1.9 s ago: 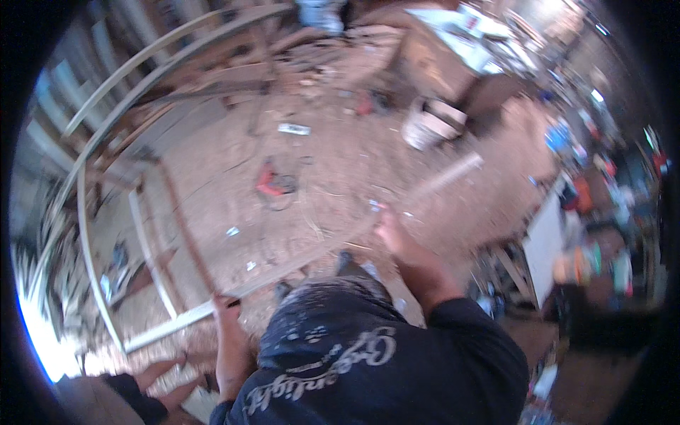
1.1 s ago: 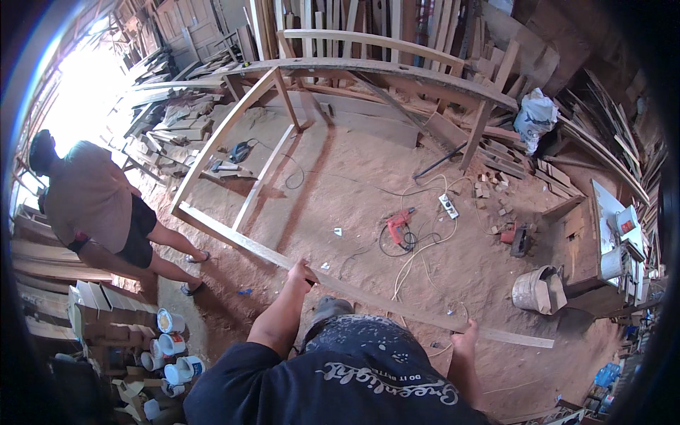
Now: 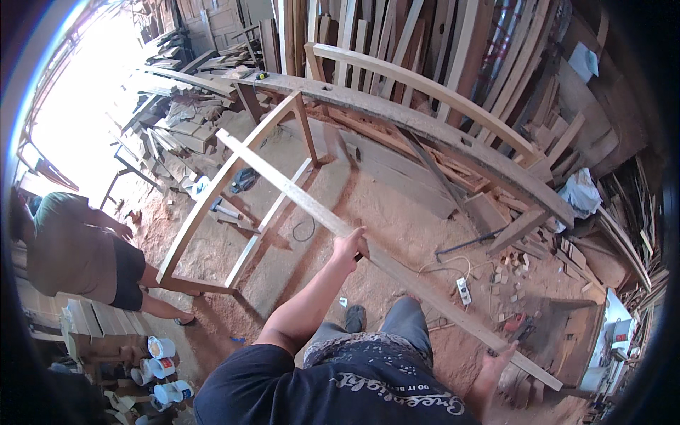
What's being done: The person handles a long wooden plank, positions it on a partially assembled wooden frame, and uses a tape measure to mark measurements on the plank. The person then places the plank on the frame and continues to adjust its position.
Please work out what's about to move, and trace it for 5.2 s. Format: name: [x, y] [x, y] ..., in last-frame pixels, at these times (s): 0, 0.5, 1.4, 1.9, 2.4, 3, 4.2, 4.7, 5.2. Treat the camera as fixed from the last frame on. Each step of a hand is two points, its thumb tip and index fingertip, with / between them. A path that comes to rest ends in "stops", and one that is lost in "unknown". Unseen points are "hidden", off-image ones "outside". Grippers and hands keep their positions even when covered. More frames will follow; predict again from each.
long wooden plank: [404, 276] [429, 190] [416, 181] [382, 141] stops
yellow and black tape measure: [261, 75] [261, 75] [261, 75] [261, 75] [261, 75] [261, 75] [230, 109] [225, 144] [233, 156]
left hand: [364, 229]/[360, 235] [393, 130]/[363, 139] [396, 114]/[367, 122] [367, 132]/[345, 129] [269, 139]/[259, 135] [250, 132]/[242, 134] [230, 129]/[232, 137] [233, 149]/[221, 150] [241, 157]/[227, 160]
right hand: [510, 343]/[512, 338] [545, 242]/[533, 242] [526, 183]/[521, 197] [419, 144]/[421, 151] [328, 117]/[335, 121] [272, 85]/[273, 84] [236, 116]/[230, 116] [255, 135]/[259, 137] [271, 149]/[273, 145]

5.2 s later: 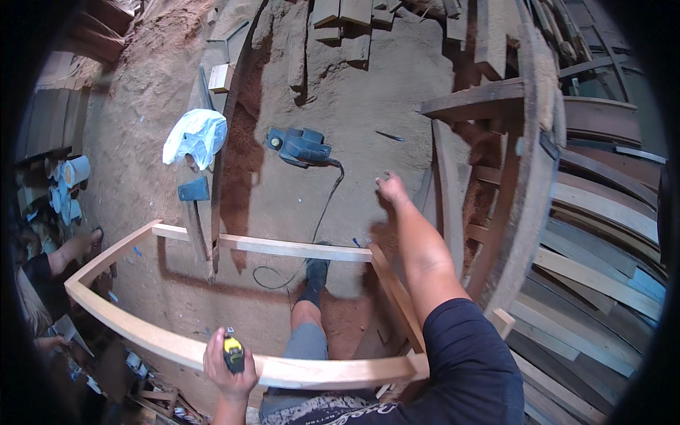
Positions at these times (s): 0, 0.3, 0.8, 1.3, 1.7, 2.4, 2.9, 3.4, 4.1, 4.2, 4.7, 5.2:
yellow and black tape measure: [233, 353] [230, 364] [224, 369] [239, 366] [247, 353] [237, 364] outside outside outside outside outside outside
black pen: [390, 136] [390, 136] [390, 136] [367, 200] [326, 235] outside outside hidden hidden hidden hidden hidden
left hand: [247, 352]/[218, 335] [245, 364]/[216, 345] [247, 379]/[216, 363] [258, 370]/[221, 349] [263, 356]/[235, 335] [257, 352]/[222, 330] outside outside [281, 423]/[292, 412] [287, 416]/[296, 403] outside outside
right hand: [377, 179]/[388, 171] [379, 165]/[389, 159] [395, 155]/[402, 144] [366, 211]/[372, 212] [333, 235]/[334, 230] outside outside outside outside outside outside outside

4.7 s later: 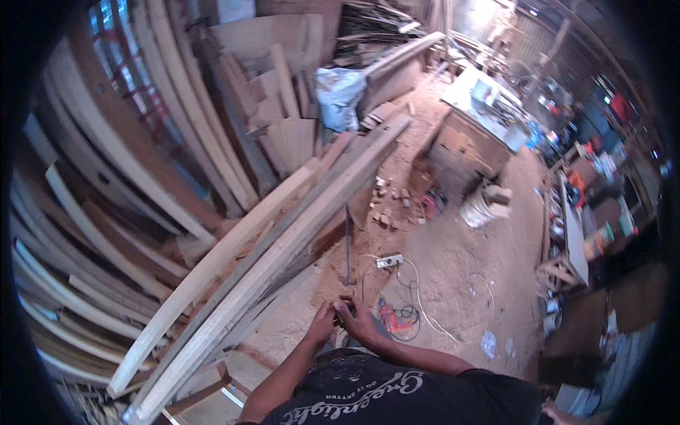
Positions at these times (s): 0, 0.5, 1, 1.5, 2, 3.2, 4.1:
yellow and black tape measure: [342, 310] [374, 248] [351, 224] [325, 239] [304, 217] [283, 245] [282, 248]
black pen: hidden hidden hidden hidden [422, 116] [388, 124] [359, 143]
left hand: [334, 305]/[343, 303] [368, 238]/[370, 240] [353, 222]/[351, 222] [334, 233]/[328, 237] [295, 237]/[290, 239] [289, 242]/[283, 245] [289, 244]/[282, 247]
right hand: [340, 303]/[341, 299] [375, 233]/[370, 230] [435, 126]/[434, 112] [446, 116]/[445, 114] [414, 118]/[416, 117] [385, 112]/[373, 127] [358, 162]/[356, 161]

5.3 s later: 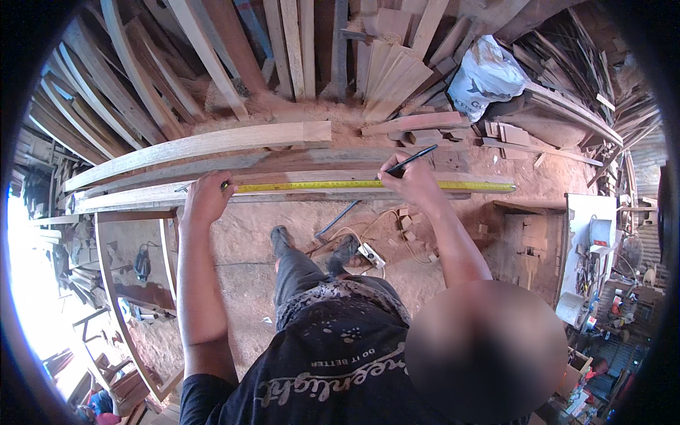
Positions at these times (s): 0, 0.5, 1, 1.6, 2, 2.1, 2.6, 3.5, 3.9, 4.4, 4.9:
black pen: [411, 159] [409, 160] [401, 159] [407, 160] [408, 161] [407, 160] [471, 177] [520, 189] [493, 207] [489, 246] [508, 195]
right hand: [382, 177]/[389, 173] [380, 179]/[386, 173] [375, 178]/[382, 172] [380, 178]/[386, 173] [381, 178]/[386, 173] [381, 178]/[386, 173] [452, 159]/[451, 156] [510, 182]/[511, 183] [507, 187]/[509, 181] [488, 229]/[482, 226] [509, 183]/[512, 182]

